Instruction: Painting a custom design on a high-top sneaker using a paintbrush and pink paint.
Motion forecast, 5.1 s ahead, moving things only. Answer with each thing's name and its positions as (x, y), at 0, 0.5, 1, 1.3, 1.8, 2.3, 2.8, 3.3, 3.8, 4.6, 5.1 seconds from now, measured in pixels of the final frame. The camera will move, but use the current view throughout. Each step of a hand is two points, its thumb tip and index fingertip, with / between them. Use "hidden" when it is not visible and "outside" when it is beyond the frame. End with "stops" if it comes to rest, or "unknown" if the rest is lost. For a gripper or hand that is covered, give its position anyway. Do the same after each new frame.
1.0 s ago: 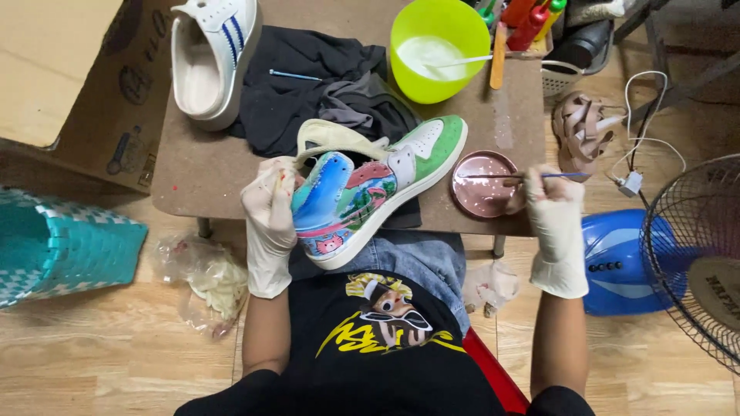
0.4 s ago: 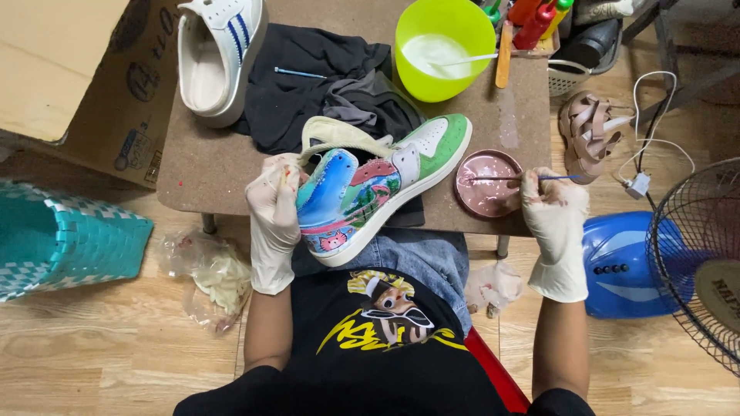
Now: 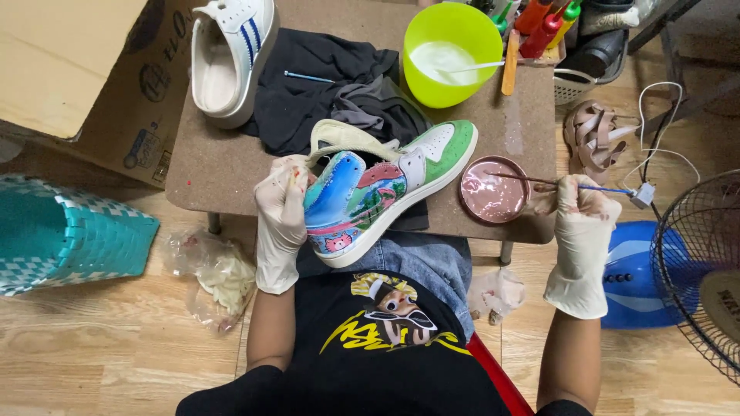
painted high-top sneaker: (382, 192) (382, 190) (383, 188) (383, 191) (382, 191) (382, 187) (372, 181) (365, 178) (362, 176) (358, 172) (359, 170)
thin paintbrush with blue end: (560, 183) (571, 184) (579, 181) (487, 175) (476, 176) (492, 171) (580, 177) (569, 176) (569, 180) (571, 181) (560, 173)
left hand: (301, 178)/(316, 188) (301, 178)/(315, 187) (301, 175)/(315, 185) (302, 174)/(319, 194) (302, 175)/(319, 193) (298, 174)/(316, 189) (285, 163)/(300, 179) (277, 158)/(301, 170) (298, 173)/(284, 151) (291, 168)/(281, 151) (291, 168)/(279, 149)
right hand: (563, 180)/(546, 203) (587, 174)/(566, 192) (585, 169)/(557, 193) (508, 163)/(492, 181) (498, 168)/(477, 188) (520, 165)/(493, 183) (591, 168)/(573, 182) (576, 168)/(563, 180) (577, 176)/(563, 193) (580, 173)/(560, 190) (573, 164)/(558, 184)

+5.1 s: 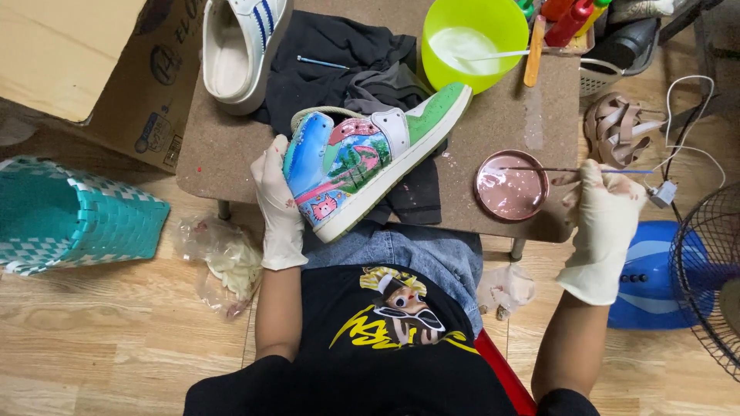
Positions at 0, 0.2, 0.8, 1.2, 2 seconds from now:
right hand: (590, 161)/(573, 182) (578, 164)/(566, 182) (579, 166)/(569, 183) (569, 176)/(561, 185) (575, 175)/(566, 191)

